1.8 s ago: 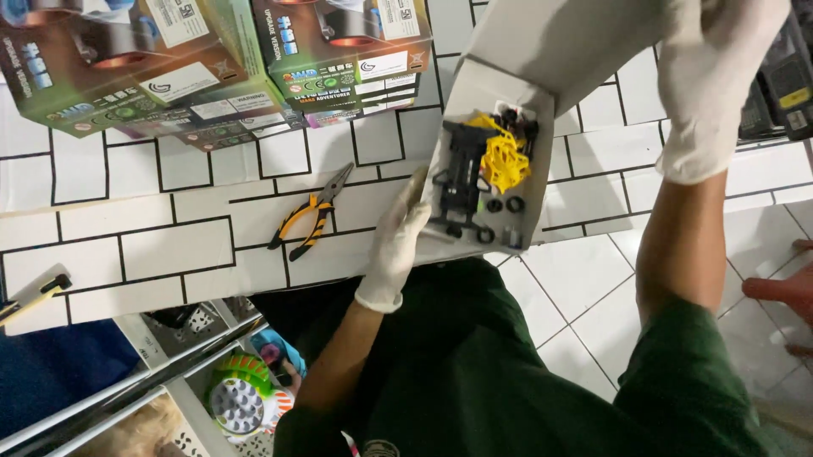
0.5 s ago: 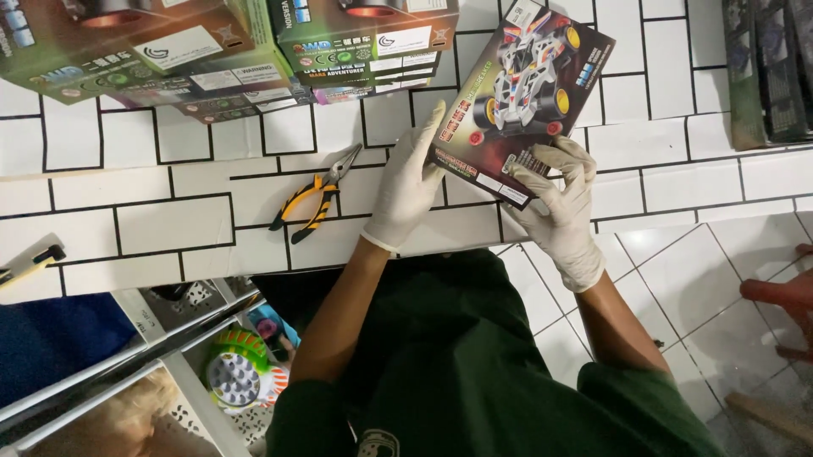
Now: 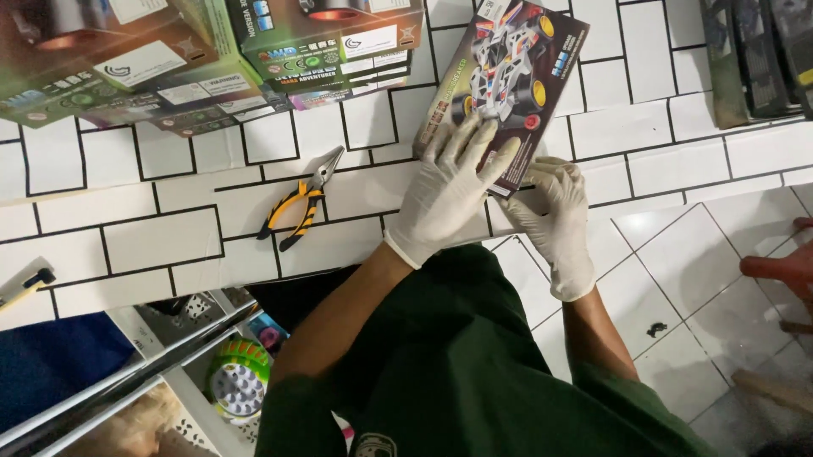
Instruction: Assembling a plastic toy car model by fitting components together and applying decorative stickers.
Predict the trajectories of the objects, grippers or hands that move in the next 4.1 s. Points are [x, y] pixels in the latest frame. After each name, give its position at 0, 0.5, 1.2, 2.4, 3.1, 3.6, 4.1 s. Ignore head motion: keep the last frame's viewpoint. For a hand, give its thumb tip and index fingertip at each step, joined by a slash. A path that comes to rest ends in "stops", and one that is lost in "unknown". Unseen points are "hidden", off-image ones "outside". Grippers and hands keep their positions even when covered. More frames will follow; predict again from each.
Max Breaker printed box lid: [503, 91] [497, 91] [527, 47] outside outside stops
grey cardboard tray for blue car: hidden hidden hidden outside [594, 66] [488, 112] [487, 108]
blue toy car body shell: hidden hidden hidden outside [603, 100] [476, 130] [473, 124]
black toy car chassis: hidden hidden hidden hidden [597, 103] [473, 132] [470, 124]
left hand: [481, 188]/[516, 137] [479, 176]/[507, 153] [490, 168]/[523, 135] [374, 66]/outside [519, 166]/[492, 115] [445, 152]/[429, 115] [477, 156]/[446, 139]
right hand: [492, 201]/[520, 182] [506, 199]/[518, 184] [579, 133]/[591, 89] outside [559, 189]/[569, 173] [510, 175]/[516, 135] [477, 173]/[490, 108]

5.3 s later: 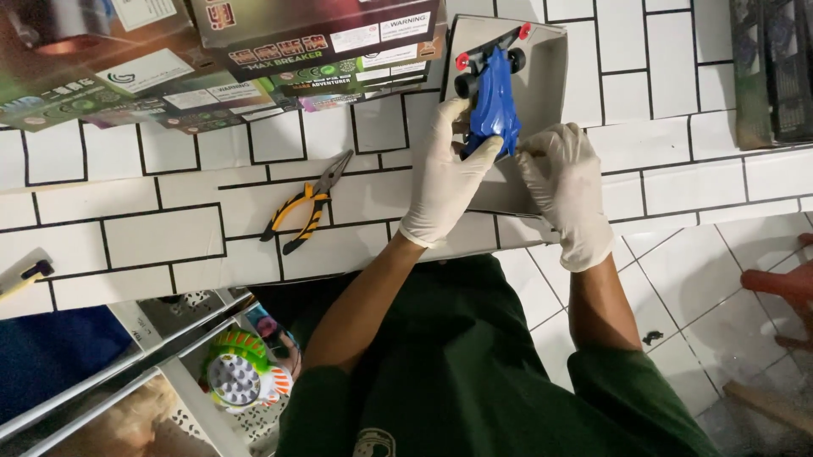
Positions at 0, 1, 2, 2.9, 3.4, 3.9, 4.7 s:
blue toy car body shell: [494, 102] [498, 98] [499, 101] [495, 140] [486, 143] [493, 147] [492, 137]
black toy car chassis: [488, 96] [481, 93] [486, 98] [487, 137] [479, 140] [491, 132] [491, 123]
left hand: [499, 136]/[470, 99] [510, 130]/[478, 104] [510, 129]/[479, 99] [491, 174]/[478, 151] [486, 173]/[475, 147] [488, 171]/[480, 145] [489, 158]/[478, 134]
right hand: [521, 153]/[525, 151] [504, 163]/[510, 172] [500, 176]/[509, 172] [517, 86]/[517, 103] [508, 103]/[505, 93] [526, 93]/[526, 110] [531, 86]/[533, 84]

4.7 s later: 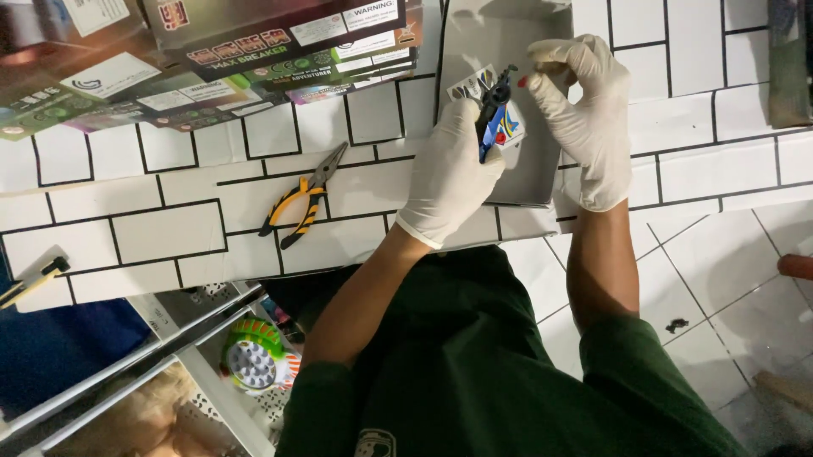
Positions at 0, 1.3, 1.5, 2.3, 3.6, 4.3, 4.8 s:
blue toy car body shell: [492, 127] [493, 54] [491, 59] [508, 73] [518, 134] [533, 149] [526, 151]
black toy car chassis: [490, 112] [480, 51] [477, 54] [490, 65] [493, 131] [511, 126] [504, 128]
left hand: [490, 149]/[476, 125] [492, 82]/[472, 52] [490, 83]/[463, 50] [517, 98]/[484, 59] [523, 142]/[519, 137] [531, 160]/[533, 160] [522, 159]/[507, 167]
right hand: [528, 72]/[532, 70] [515, 114]/[528, 96] [517, 110]/[528, 96] [484, 139]/[544, 52] [532, 110]/[511, 88] [558, 125]/[533, 128] [555, 123]/[533, 126]

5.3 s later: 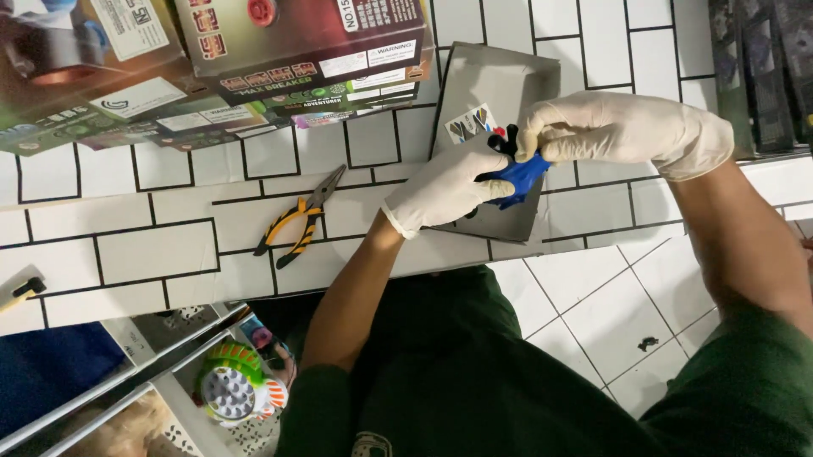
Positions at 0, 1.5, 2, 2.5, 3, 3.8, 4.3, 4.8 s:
blue toy car body shell: [518, 176] [501, 148] [520, 166] [499, 157] [506, 161] [519, 169] [514, 141] [480, 142]
black toy car chassis: [495, 157] [479, 156] [472, 139] [486, 142] [488, 135] [490, 137] [462, 141] [476, 159]
small black toy wheel: hidden hidden hidden hidden hidden [522, 112] [486, 112] [503, 131]
small black toy wheel: hidden hidden hidden hidden [471, 98] [465, 111] [429, 118] [445, 135]
left hand: [515, 188]/[493, 194] [502, 157]/[482, 173] [476, 110]/[498, 108] [474, 119]/[494, 80] [481, 155]/[479, 99] [482, 158]/[479, 122] [443, 153]/[441, 126] [466, 158]/[463, 133]
right hand: [549, 155]/[530, 159] [532, 113]/[520, 105] [525, 138]/[531, 129] [484, 150]/[492, 134] [489, 136]/[486, 119] [514, 127]/[521, 99] [522, 171]/[515, 131] [489, 150]/[501, 122]

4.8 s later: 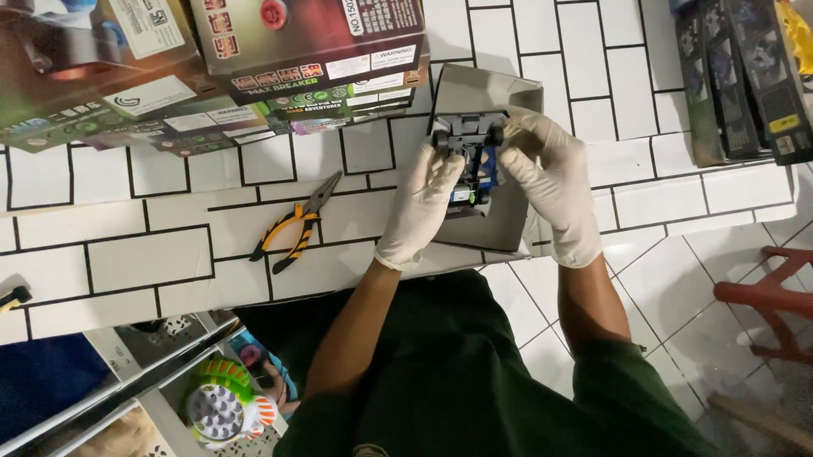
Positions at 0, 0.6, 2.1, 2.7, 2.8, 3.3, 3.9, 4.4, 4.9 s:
black toy car chassis: [471, 163] [483, 175] [464, 203] [453, 192] [457, 194] [460, 189] [449, 188] stops
small black toy wheel: [498, 135] [541, 145] [492, 169] hidden hidden hidden hidden hidden hidden
small black toy wheel: [441, 141] [454, 156] [460, 168] [453, 178] [456, 183] [481, 179] [482, 180] [500, 181] hidden
left hand: [462, 163]/[458, 139] [471, 150]/[460, 143] [477, 165]/[474, 152] [471, 182]/[463, 161] [474, 186]/[464, 155] [469, 188]/[467, 167] [468, 184]/[469, 181] [484, 188]/[483, 185] [465, 181]/[449, 123]
right hand: [485, 152]/[495, 126] [533, 144]/[540, 136] [457, 173]/[473, 164] [531, 158]/[536, 128] [527, 158]/[531, 129] [466, 182]/[478, 165] [470, 177]/[483, 176] [497, 171]/[506, 171] [508, 170]/[501, 152]

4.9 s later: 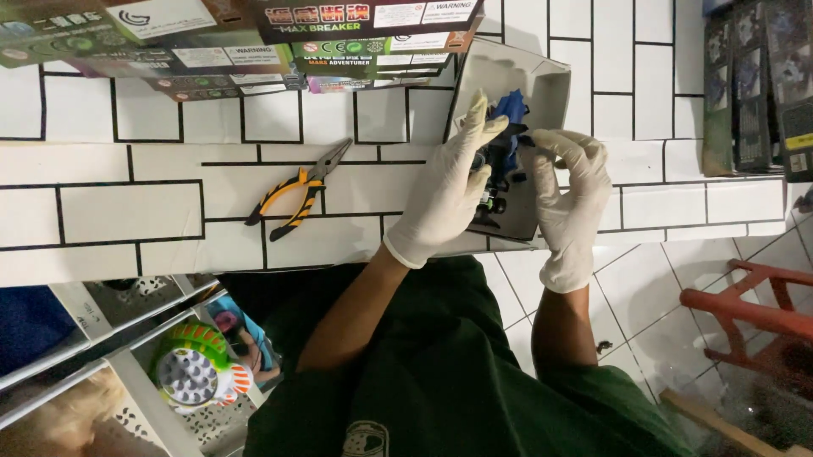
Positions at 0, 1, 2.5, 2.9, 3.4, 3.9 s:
black toy car chassis: [489, 178] [489, 178] [526, 186] [504, 177] [499, 176] [503, 166]
left hand: [485, 163]/[482, 97] [504, 174]/[504, 170] [503, 204]/[499, 138] [498, 192]/[485, 124] [520, 188]/[498, 123] [507, 178]/[487, 112]
right hand: [534, 155]/[531, 135] [511, 169]/[521, 167] [533, 140]/[561, 115] [493, 153]/[514, 123] [509, 147]/[501, 125] [499, 142]/[499, 125]

